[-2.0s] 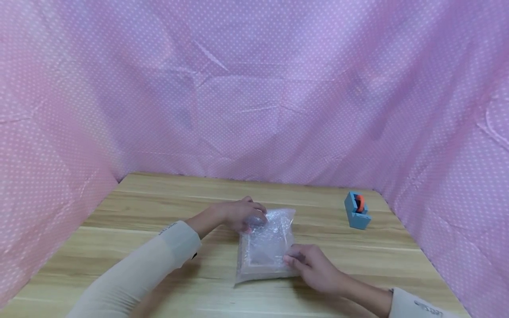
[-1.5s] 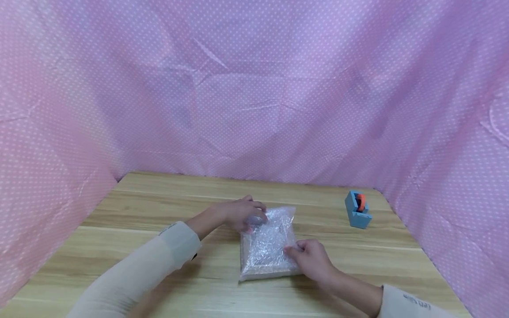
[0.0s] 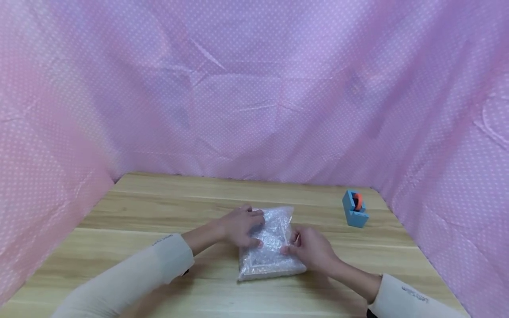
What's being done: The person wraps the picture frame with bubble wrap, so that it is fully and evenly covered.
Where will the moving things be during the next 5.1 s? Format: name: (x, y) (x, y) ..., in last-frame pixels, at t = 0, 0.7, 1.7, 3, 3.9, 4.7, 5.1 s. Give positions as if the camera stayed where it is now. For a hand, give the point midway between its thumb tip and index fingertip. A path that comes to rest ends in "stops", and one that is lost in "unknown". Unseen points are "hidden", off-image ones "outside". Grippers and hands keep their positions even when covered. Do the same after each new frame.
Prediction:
right hand: (286, 251) (292, 243) (365, 214) (364, 212) (362, 224) (363, 226) (364, 228)

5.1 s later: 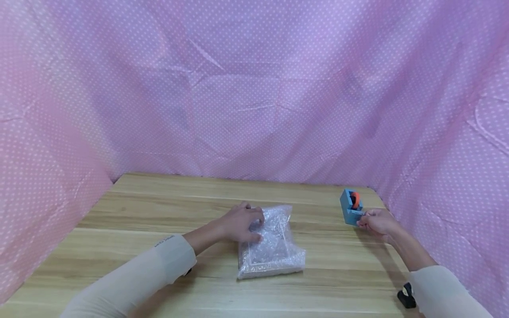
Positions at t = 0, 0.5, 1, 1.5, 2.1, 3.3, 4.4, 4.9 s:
strip of clear tape: (359, 218) (351, 219) (333, 219) (311, 218) (287, 222) (265, 227) (264, 228) (268, 229)
right hand: (362, 226) (354, 225) (336, 224) (314, 221) (291, 223) (267, 235) (269, 236) (276, 237)

